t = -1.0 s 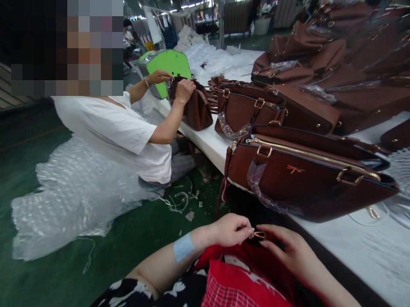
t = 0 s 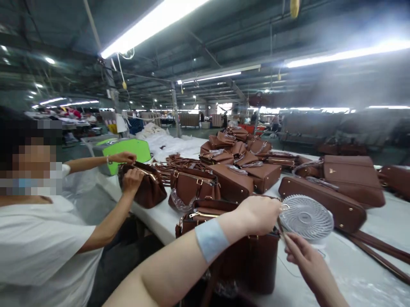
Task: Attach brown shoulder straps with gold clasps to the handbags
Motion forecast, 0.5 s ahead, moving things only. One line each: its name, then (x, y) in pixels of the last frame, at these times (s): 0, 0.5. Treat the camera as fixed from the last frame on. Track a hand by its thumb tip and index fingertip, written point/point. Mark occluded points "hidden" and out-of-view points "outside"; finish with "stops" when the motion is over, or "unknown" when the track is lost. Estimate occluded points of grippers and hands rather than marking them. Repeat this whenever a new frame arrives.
left hand: (277, 216)/(274, 217) (283, 225)/(275, 227)

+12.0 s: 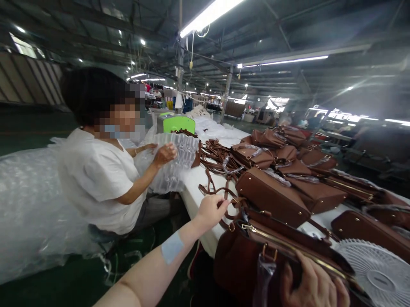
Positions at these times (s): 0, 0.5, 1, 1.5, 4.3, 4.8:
brown shoulder strap with gold clasps: (221, 205) (226, 275) (236, 298) outside outside outside
brown handbag with gold zipper: (282, 264) (287, 273) stops
left hand: (229, 201)/(223, 211) (215, 301)/outside unknown
right hand: (286, 261)/(301, 248) (254, 295)/(250, 284) unknown

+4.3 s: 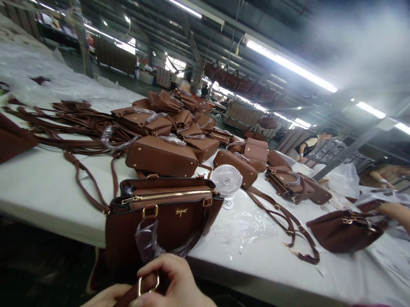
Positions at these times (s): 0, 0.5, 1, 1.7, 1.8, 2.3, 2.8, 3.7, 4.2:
brown shoulder strap with gold clasps: (144, 287) (138, 296) (128, 304) (140, 284) (133, 293) (139, 291) (134, 286) (150, 273) (148, 274)
right hand: outside/(140, 277) outside/(122, 300) outside/(119, 298) (128, 302)/(131, 280) outside/(121, 293) outside/(128, 286) outside/(125, 293) (136, 296)/(142, 272) (144, 283)/(149, 260)

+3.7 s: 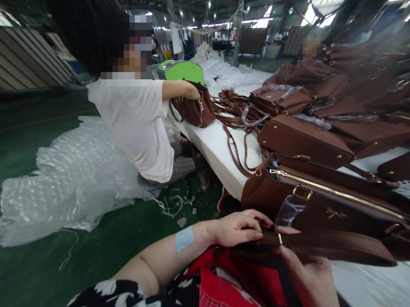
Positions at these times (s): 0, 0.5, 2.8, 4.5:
brown shoulder strap with gold clasps: (295, 242) (293, 241) (258, 257) (247, 220)
left hand: (264, 239)/(263, 246) (259, 241)/(254, 245) (248, 248)/(247, 253) (237, 215)/(243, 215)
right hand: (278, 247)/(279, 232) (288, 245)/(287, 229) unknown

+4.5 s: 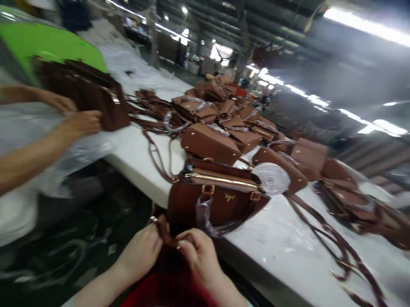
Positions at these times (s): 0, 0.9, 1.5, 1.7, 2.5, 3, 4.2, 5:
brown shoulder strap with gold clasps: (168, 236) (175, 231) (176, 233) (177, 227) (191, 241) (195, 261) (187, 264) (187, 254)
left hand: (158, 236)/(167, 231) (136, 218)/(139, 219) (136, 219)/(128, 224) (131, 210)/(130, 219) (143, 241)/(145, 234) (154, 283)/(160, 258) (148, 279)/(149, 282) (131, 256)/(141, 255)
right hand: (179, 243)/(174, 247) (201, 238)/(199, 232) (210, 230)/(208, 226) (213, 227)/(210, 224) (225, 232)/(225, 226) (225, 252)/(229, 251) (217, 257)/(214, 256) (229, 249)/(222, 248)

